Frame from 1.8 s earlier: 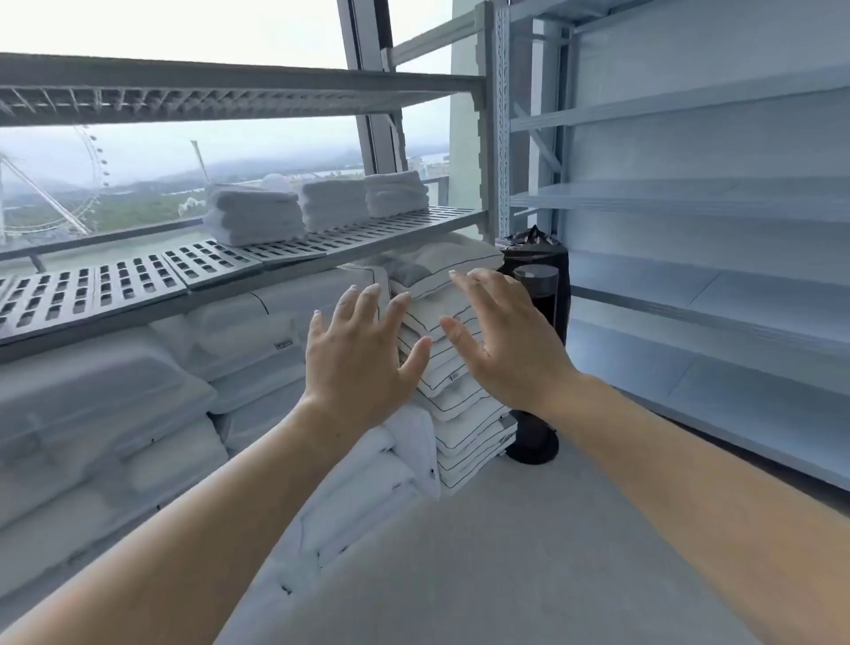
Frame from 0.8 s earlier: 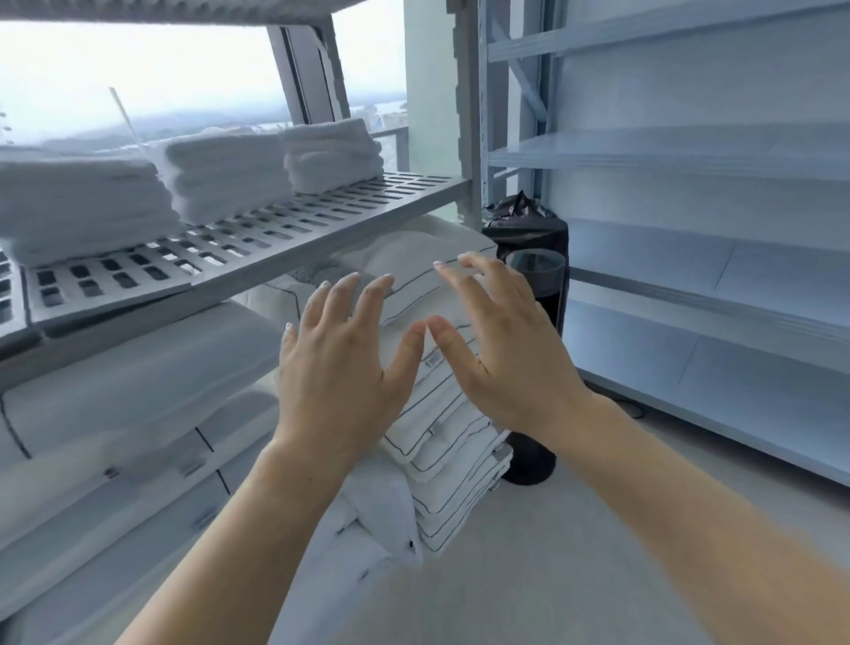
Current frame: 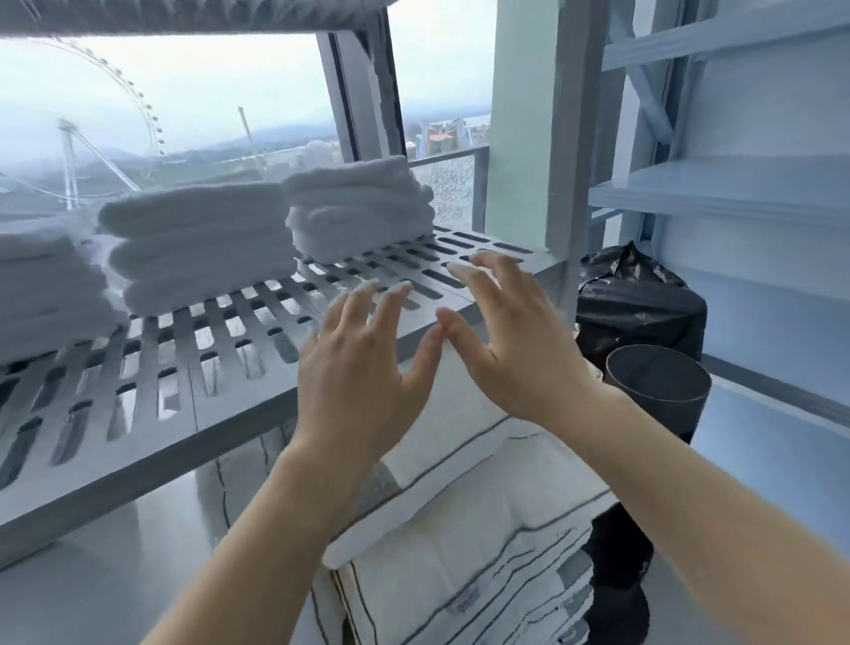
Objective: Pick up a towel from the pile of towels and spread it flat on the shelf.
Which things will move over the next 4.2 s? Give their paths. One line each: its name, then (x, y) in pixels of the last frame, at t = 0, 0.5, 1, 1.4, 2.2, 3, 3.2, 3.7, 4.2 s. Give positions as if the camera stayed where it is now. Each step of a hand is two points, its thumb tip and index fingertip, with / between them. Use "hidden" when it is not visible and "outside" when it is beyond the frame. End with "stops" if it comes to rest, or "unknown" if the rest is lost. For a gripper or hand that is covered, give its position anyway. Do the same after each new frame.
white towel: (349, 180) (349, 180) (349, 180) (349, 180) (360, 177) (378, 168) (371, 175) (361, 161) (295, 206)
left hand: (439, 327)/(408, 281) (421, 228)/(396, 202) (427, 173)/(395, 154) (381, 171)/(357, 150) (376, 201)/(354, 161) (379, 179)/(379, 157) (366, 194)/(364, 161) (341, 170)/(354, 141) (268, 201)/(281, 173)
right hand: (440, 307)/(450, 266) (429, 213)/(430, 191) (425, 170)/(421, 154) (401, 156)/(403, 137) (385, 207)/(374, 165) (405, 181)/(393, 149) (409, 194)/(399, 159) (398, 171)/(378, 137) (337, 211)/(314, 171)

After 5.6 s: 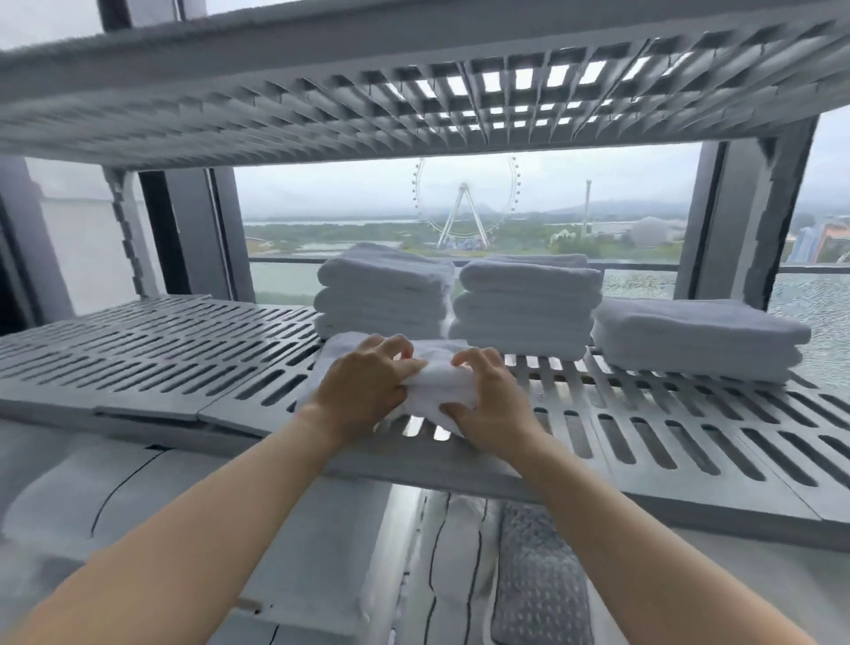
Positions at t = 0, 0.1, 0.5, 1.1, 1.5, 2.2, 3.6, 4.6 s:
white towel: (428, 376) (381, 375) (232, 356) (211, 334) (226, 334) (192, 337) (137, 331) (140, 333)
left hand: (402, 382)/(425, 355) (357, 378)/(380, 352) (204, 357)/(236, 341) (201, 339)/(210, 326) (227, 335)/(243, 313) (182, 313)/(199, 306) (102, 290)/(125, 277) (105, 335)/(136, 320)
right hand: (443, 404)/(449, 363) (399, 398)/(404, 360) (247, 375)/(256, 340) (223, 338)/(235, 315) (220, 339)/(248, 310) (200, 327)/(213, 300) (147, 326)/(176, 293) (127, 344)/(165, 332)

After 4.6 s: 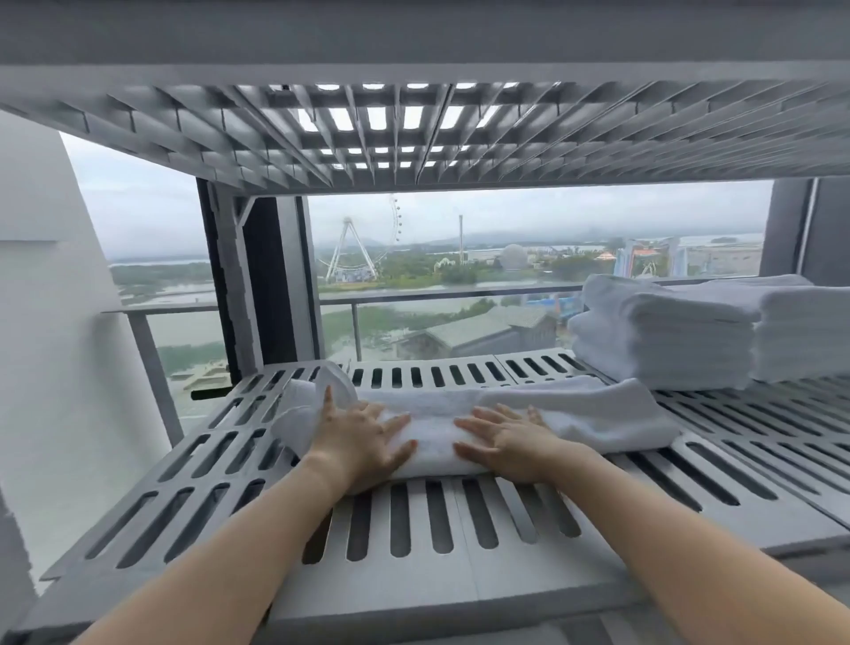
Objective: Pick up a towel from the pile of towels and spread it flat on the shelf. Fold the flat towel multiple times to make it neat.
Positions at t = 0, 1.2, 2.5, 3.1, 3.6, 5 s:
white towel: (445, 423) (459, 412) (517, 477) (475, 472) (461, 472) (477, 467)
left hand: (417, 436)/(409, 405) (422, 401)/(419, 393) (457, 548)/(442, 542) (442, 425)/(438, 425) (462, 446)/(442, 410) (454, 439)/(447, 434)
right hand: (453, 444)/(453, 416) (494, 397)/(490, 388) (584, 514)/(569, 517) (495, 428)/(480, 418) (462, 450)/(460, 412) (480, 423)/(481, 421)

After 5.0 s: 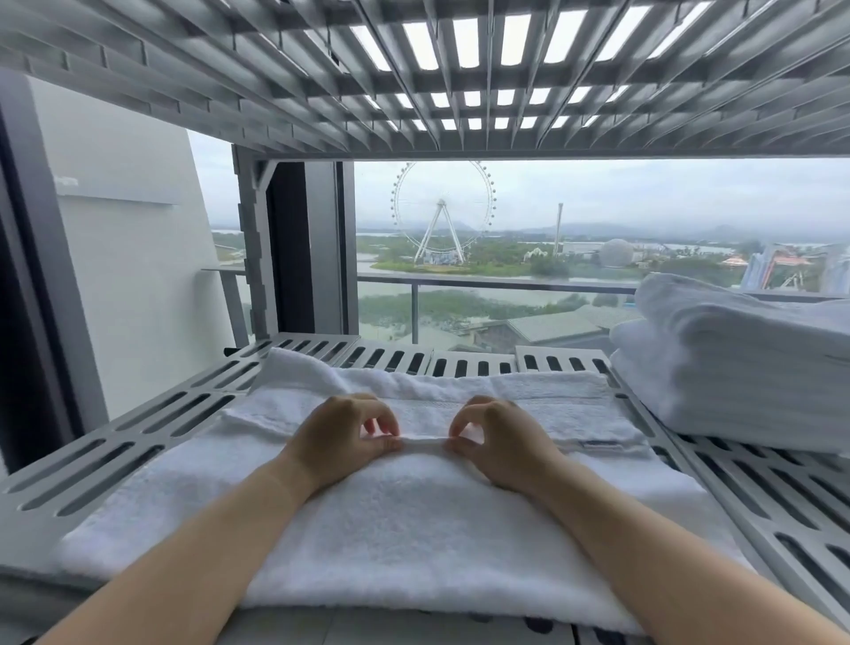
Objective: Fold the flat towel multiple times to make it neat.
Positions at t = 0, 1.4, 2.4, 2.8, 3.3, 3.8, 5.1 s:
white towel: (425, 485) (378, 483) (360, 484) (396, 478) (388, 530) (350, 619) (392, 532)
left hand: (404, 447)/(396, 440) (338, 415)/(354, 412) (283, 414)/(312, 412) (292, 408)/(328, 406) (283, 437)/(321, 428) (255, 510)/(277, 482) (311, 386)/(345, 378)
right hand: (443, 435)/(447, 432) (389, 411)/(403, 412) (342, 423)/(335, 400) (480, 429)/(453, 410) (474, 465)/(457, 450) (460, 528)/(444, 507) (528, 441)/(507, 410)

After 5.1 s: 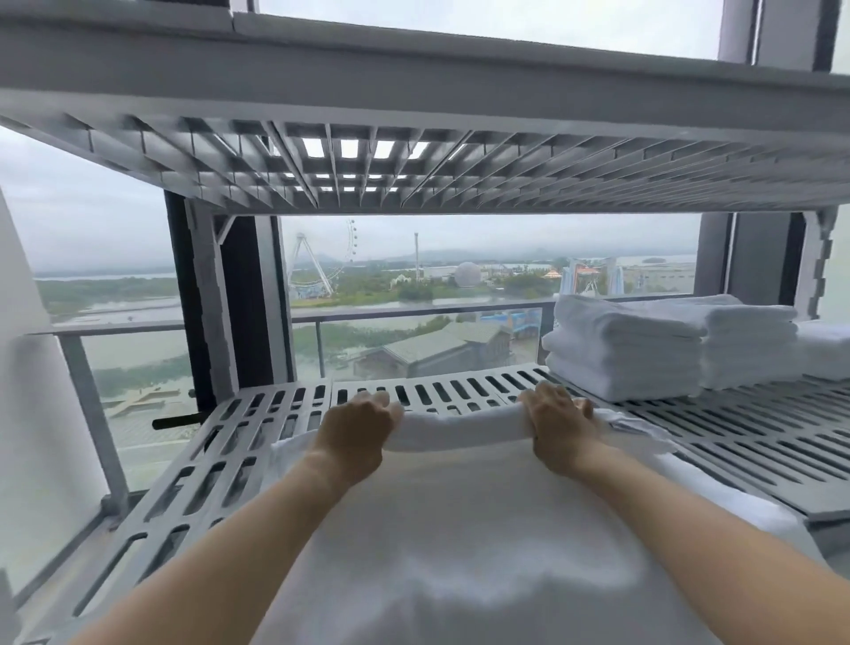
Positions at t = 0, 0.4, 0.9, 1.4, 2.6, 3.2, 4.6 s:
white towel: (471, 525) (462, 497) (467, 497) (464, 474) (452, 472) stops
left hand: (368, 423)/(392, 411) (364, 421)/(395, 401) (395, 448)/(396, 436) (367, 426)/(383, 417) (430, 411)/(422, 401) (413, 397)/(411, 397) (408, 396)/(396, 398)
right hand: (550, 426)/(524, 408) (515, 409)/(487, 394) (528, 437)/(520, 417) (520, 386)/(512, 383) (469, 401)/(467, 398) (474, 391)/(479, 391) (476, 387)/(477, 386)

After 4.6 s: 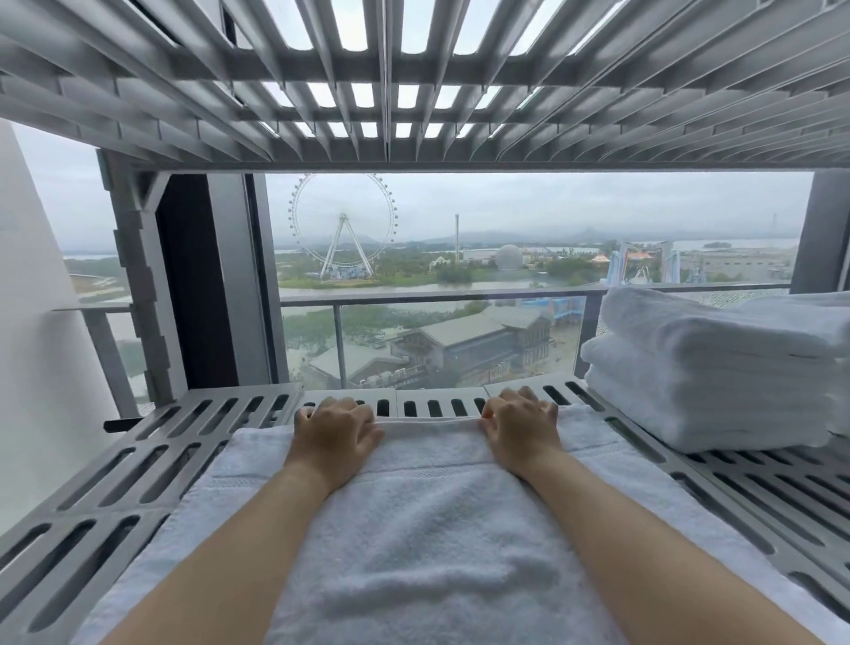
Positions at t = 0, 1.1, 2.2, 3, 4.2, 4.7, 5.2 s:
white towel: (438, 532) (422, 522) (401, 543) (393, 542) (429, 514) (431, 511) (437, 516)
left hand: (382, 423)/(369, 423) (375, 419)/(363, 423) (266, 439)/(269, 434) (260, 443)/(254, 425) (220, 434)/(224, 440) (243, 440)/(242, 436) (252, 441)/(251, 431)
right hand: (481, 412)/(483, 410) (474, 399)/(481, 410) (337, 434)/(342, 422) (326, 436)/(331, 434) (274, 441)/(285, 443) stops

